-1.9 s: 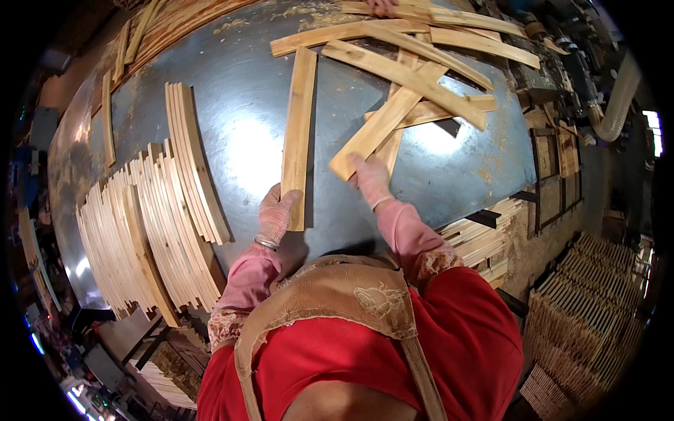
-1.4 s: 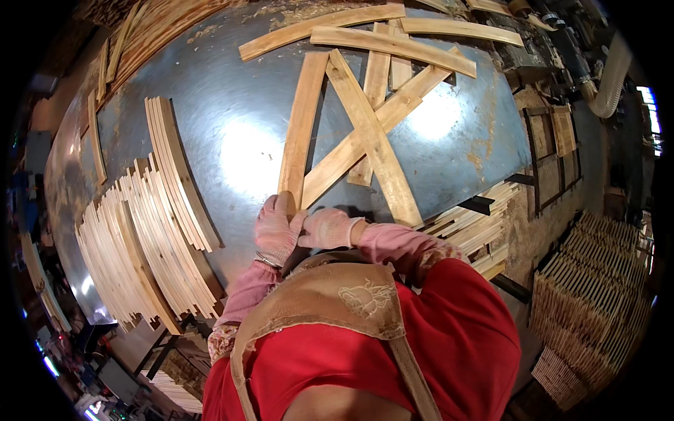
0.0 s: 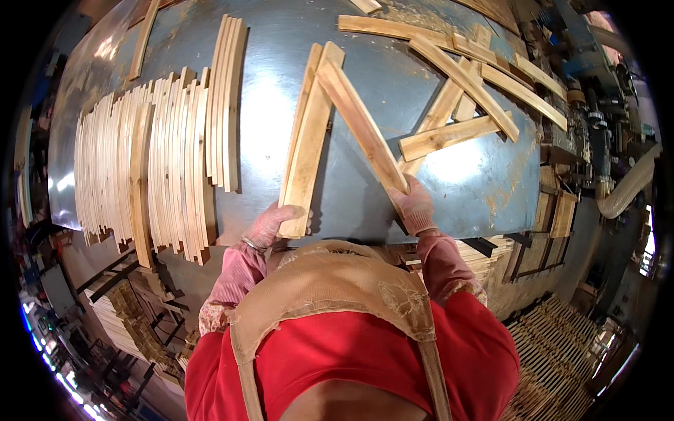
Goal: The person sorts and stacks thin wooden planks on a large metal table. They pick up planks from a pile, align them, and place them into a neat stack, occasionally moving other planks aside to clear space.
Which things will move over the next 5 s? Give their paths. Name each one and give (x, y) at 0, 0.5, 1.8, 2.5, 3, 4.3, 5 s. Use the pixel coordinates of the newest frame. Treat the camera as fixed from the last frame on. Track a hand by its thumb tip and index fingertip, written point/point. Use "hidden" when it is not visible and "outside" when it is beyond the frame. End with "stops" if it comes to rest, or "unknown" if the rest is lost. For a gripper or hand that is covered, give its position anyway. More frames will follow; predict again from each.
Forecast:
wooden plank: (298, 124) (314, 107) (245, 143) (228, 165) (228, 165) hidden hidden
wooden plank: (312, 137) (328, 104) (259, 138) (247, 171) (247, 171) hidden hidden
wooden plank: (363, 126) (391, 105) (391, 105) (368, 102) (373, 110) (391, 100) (274, 101)
wooden plank: (453, 135) (453, 135) (453, 135) (453, 135) (453, 135) hidden (335, 113)
left hand: (298, 208)/(306, 204) (311, 192)/(295, 171) (255, 237)/(220, 215) (145, 70)/(130, 65) (157, 73)/(145, 65) (400, 166)/(389, 152) (305, 187)/(273, 157)
right hand: (389, 188)/(406, 174) (306, 128)/(319, 119) (232, 155)/(245, 139) (355, 125)/(379, 103) (362, 105)/(391, 98) (400, 122)/(400, 111) (344, 79)/(343, 93)

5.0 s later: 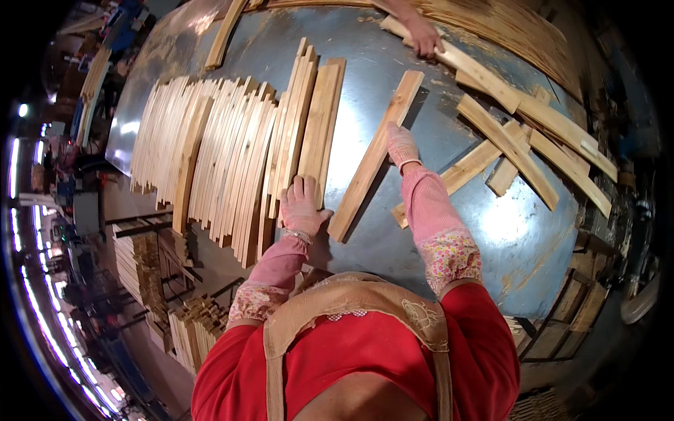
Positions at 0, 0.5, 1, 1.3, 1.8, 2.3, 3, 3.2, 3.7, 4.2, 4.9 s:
wooden plank: (320, 128) (312, 130) (303, 129) hidden hidden hidden hidden hidden hidden hidden hidden
wooden plank: (377, 153) (336, 149) (310, 138) (313, 142) hidden hidden hidden hidden hidden hidden hidden
wooden plank: (463, 171) (463, 171) (463, 171) (460, 183) (360, 146) (311, 129) hidden hidden hidden hidden hidden
wooden plank: (509, 147) (509, 147) (509, 147) (509, 147) (484, 164) (325, 138) (321, 142) hidden hidden hidden hidden
wooden plank: (510, 166) (510, 166) (510, 166) (510, 166) (510, 166) (510, 166) (463, 161) (394, 176) (325, 136) (320, 141) hidden
wooden plank: hidden hidden (572, 134) (572, 134) (572, 134) (572, 134) (572, 134) (572, 134) (503, 129) (336, 145) (326, 145)
wooden plank: hidden hidden hidden hidden hidden hidden hidden hidden (518, 138) (507, 137) (467, 206)
left hand: (329, 213)/(308, 178) (300, 211)/(290, 183) (310, 214)/(299, 185) (360, 208)/(358, 186) (328, 205)/(318, 194) (310, 203)/(295, 178) (363, 196)/(357, 181) (375, 197)/(367, 190) (311, 202)/(297, 178) (316, 211)/(299, 185) (323, 203)/(310, 182)
right hand: (391, 122)/(390, 135) (329, 121)/(341, 123) (431, 156)/(458, 142) (446, 182)/(467, 183) (486, 168)/(490, 147) (321, 158)/(332, 147) (424, 197)/(424, 196) (425, 193)/(422, 195) (475, 131)/(482, 135) (434, 129)/(450, 126) (441, 230)/(458, 216)

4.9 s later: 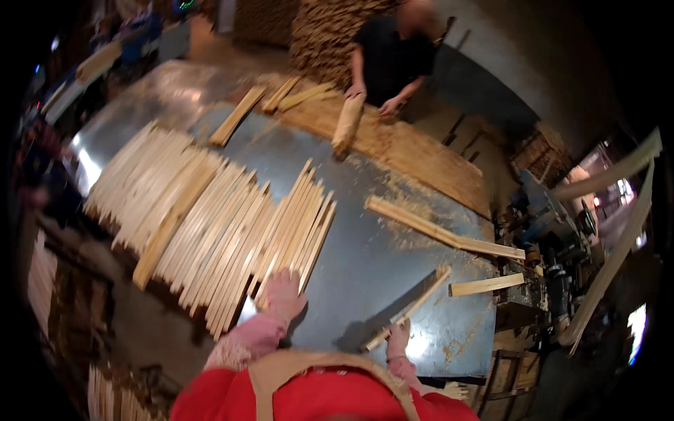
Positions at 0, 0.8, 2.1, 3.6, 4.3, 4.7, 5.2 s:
wooden plank: (409, 307) (336, 268) hidden hidden hidden hidden hidden
stack of wooden planks: (258, 242) (270, 263) (303, 268) (292, 280) (298, 260) stops
wooden plank: hidden hidden hidden (340, 280) (306, 264) (276, 263) (289, 260)
left hand: (303, 294)/(295, 274) (200, 297)/(196, 297) (237, 229)/(227, 224) (235, 227)/(226, 226) (314, 300)/(293, 272) (287, 287)/(270, 265) (297, 295)/(278, 275)
right hand: (391, 324)/(402, 315) (323, 284)/(329, 277) (372, 253)/(378, 262) (334, 351)/(346, 357) (308, 330)/(317, 320) (330, 321)/(339, 330) (281, 338)/(293, 339)

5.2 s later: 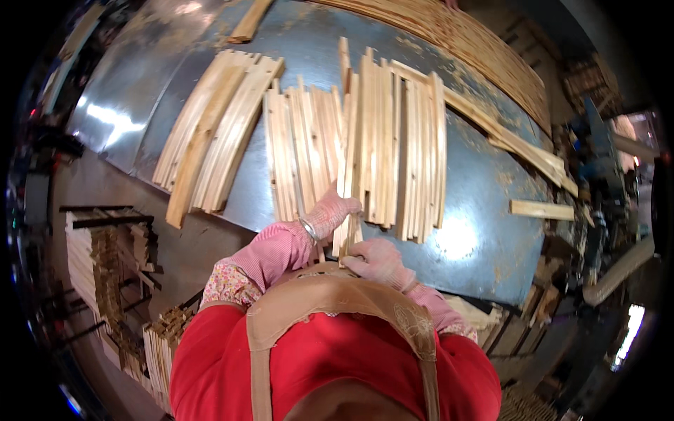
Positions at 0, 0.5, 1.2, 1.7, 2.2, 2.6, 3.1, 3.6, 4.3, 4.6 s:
stack of wooden planks: (356, 158) (356, 158) (351, 165) (357, 160) (361, 153) (371, 98) (368, 96) (339, 196) (319, 172) (322, 165)
wooden plank: (347, 163) (196, 121) (196, 118) (196, 118) (196, 118) hidden hidden hidden hidden hidden
wooden plank: hidden hidden hidden hidden hidden (494, 92) (491, 137) (413, 238) (385, 217) (417, 197)
left hand: (359, 206)/(332, 181) (182, 163)/(173, 151) (274, 155)/(253, 145) (279, 146)/(267, 137) (289, 146)/(281, 145) (272, 98)/(270, 84) (274, 109)/(272, 86) (259, 217)/(258, 188) (249, 175)/(230, 164) (246, 195)/(228, 179)
right hand: (344, 260)/(356, 258) (447, 175)/(454, 172) (349, 114)/(355, 101) (465, 137)/(467, 137) (441, 125)/(420, 128) (507, 109)/(472, 88) (497, 127)/(472, 108) (417, 233)/(434, 221) (396, 203)/(395, 203) (417, 186)/(422, 183)

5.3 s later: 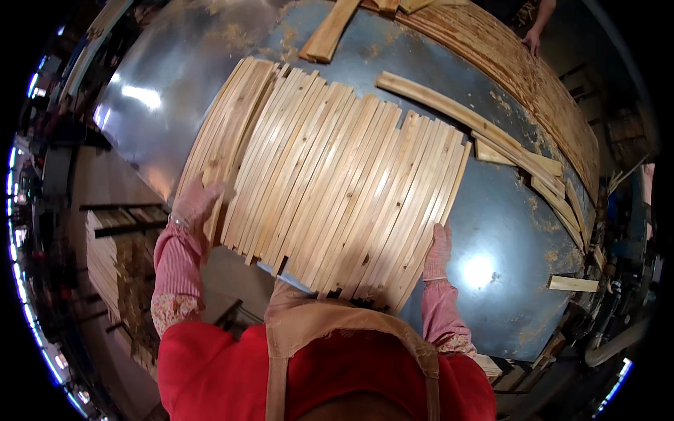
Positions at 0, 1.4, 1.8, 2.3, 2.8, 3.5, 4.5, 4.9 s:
stack of wooden planks: (342, 189) (154, 99) (173, 114) stops
pair of wooden planks: (448, 105) (448, 105) (448, 105) (508, 122) (479, 163) (405, 181) (214, 139) (201, 150)
reddish wooden plank: hidden hidden hidden (510, 158) (485, 175) (466, 152) (410, 217) (357, 185)
wooden plank: hidden (516, 158) (516, 158) (516, 158) (491, 176) (485, 169) (409, 240) (359, 206)
left hand: (227, 186)/(205, 174) (178, 137)/(165, 114) (348, 132)/(351, 98) (454, 118)/(452, 98) (442, 200)/(444, 188) (365, 236)/(371, 226) (195, 211)/(188, 192) (210, 194)/(201, 172)
right hand: (438, 226)/(441, 216) (243, 182)/(250, 164) (401, 198)/(410, 189) (492, 173)/(490, 170) (447, 207)/(446, 203) (417, 198)/(455, 190) (382, 268)/(370, 256) (332, 228)/(334, 221)

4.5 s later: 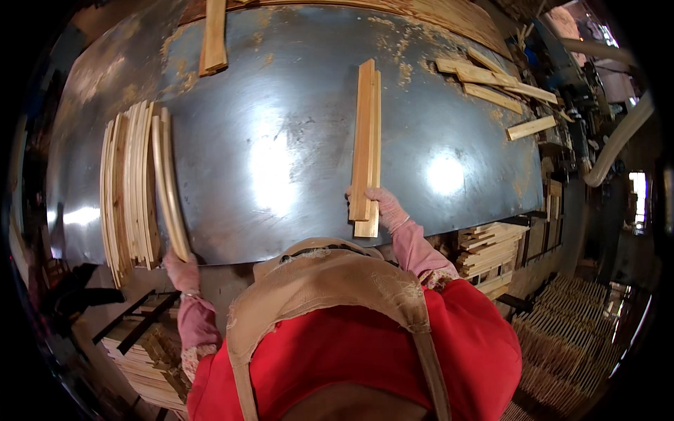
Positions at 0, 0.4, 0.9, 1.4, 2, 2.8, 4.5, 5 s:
pair of wooden planks: (168, 184) (164, 198) (164, 198) (164, 198) (164, 198) (155, 186) hidden hidden
reddish wooden plank: (363, 139) (302, 142) (207, 180) (175, 174) (172, 176) (149, 183) (193, 119) (193, 119)
wooden plank: (374, 156) (321, 153) (299, 157) (300, 145) (221, 34) (193, 32) stops
pair of wooden planks: hidden hidden hidden hidden hidden hidden (298, 26) (274, 21)
left hand: (190, 254)/(174, 243) (194, 227)/(176, 214) (219, 236)/(212, 233) (189, 247)/(180, 248) (190, 252)/(187, 261) (170, 256)/(144, 252) (288, 99)/(275, 78) (329, 65)/(300, 56)
right hand: (368, 189)/(352, 190) (310, 183)/(307, 180) (296, 193)/(291, 190) (298, 188)/(301, 189) (232, 63)/(239, 58) (289, 169)/(288, 145) (368, 55)/(370, 60) (359, 127)/(349, 126)

